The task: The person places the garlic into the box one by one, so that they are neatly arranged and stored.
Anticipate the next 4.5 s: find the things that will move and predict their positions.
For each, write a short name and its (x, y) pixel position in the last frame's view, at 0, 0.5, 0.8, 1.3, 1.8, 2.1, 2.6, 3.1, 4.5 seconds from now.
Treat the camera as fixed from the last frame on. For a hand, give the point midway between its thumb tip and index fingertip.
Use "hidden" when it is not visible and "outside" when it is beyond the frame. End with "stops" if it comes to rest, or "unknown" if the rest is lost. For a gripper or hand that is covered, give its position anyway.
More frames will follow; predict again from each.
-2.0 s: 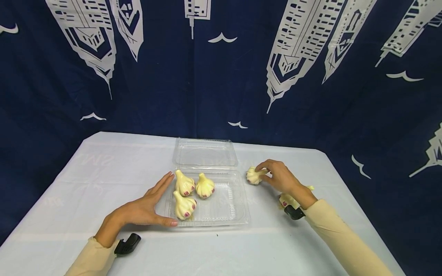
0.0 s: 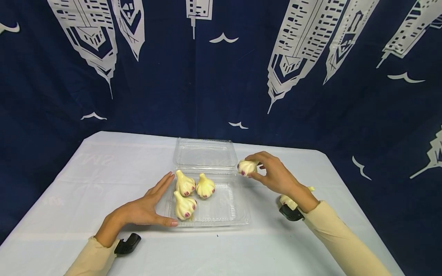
garlic bulb: (247, 168) (236, 176) (229, 181) (226, 184) stops
right hand: (251, 168) (240, 176) (233, 181) (229, 184) (229, 185) (230, 182) (238, 178) (262, 179) (287, 199)

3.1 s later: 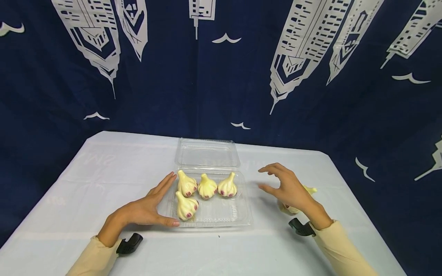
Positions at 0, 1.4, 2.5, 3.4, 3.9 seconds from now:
garlic bulb: (289, 207) (292, 202) (289, 202) (267, 193) (248, 194)
right hand: (264, 179) (289, 200) (286, 202) (264, 193) (244, 195)

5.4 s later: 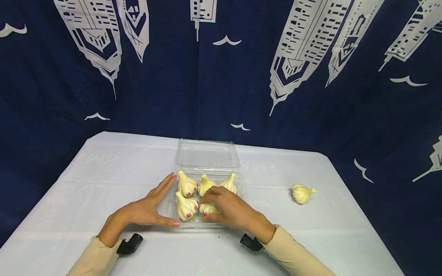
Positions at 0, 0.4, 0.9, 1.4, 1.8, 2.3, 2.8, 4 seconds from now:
right hand: (206, 212) (206, 212) (208, 210) (222, 199) (244, 186) (280, 182) (300, 186) (300, 191)

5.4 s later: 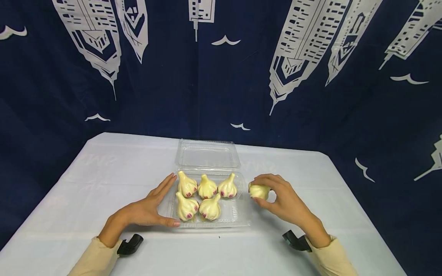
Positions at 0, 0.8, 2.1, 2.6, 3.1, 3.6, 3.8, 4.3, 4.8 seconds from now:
garlic bulb: (259, 191) (236, 204) (232, 210) stops
right hand: (258, 192) (233, 206) (241, 180) (246, 158) (242, 161) (243, 159) (245, 155) (252, 151) (263, 166)

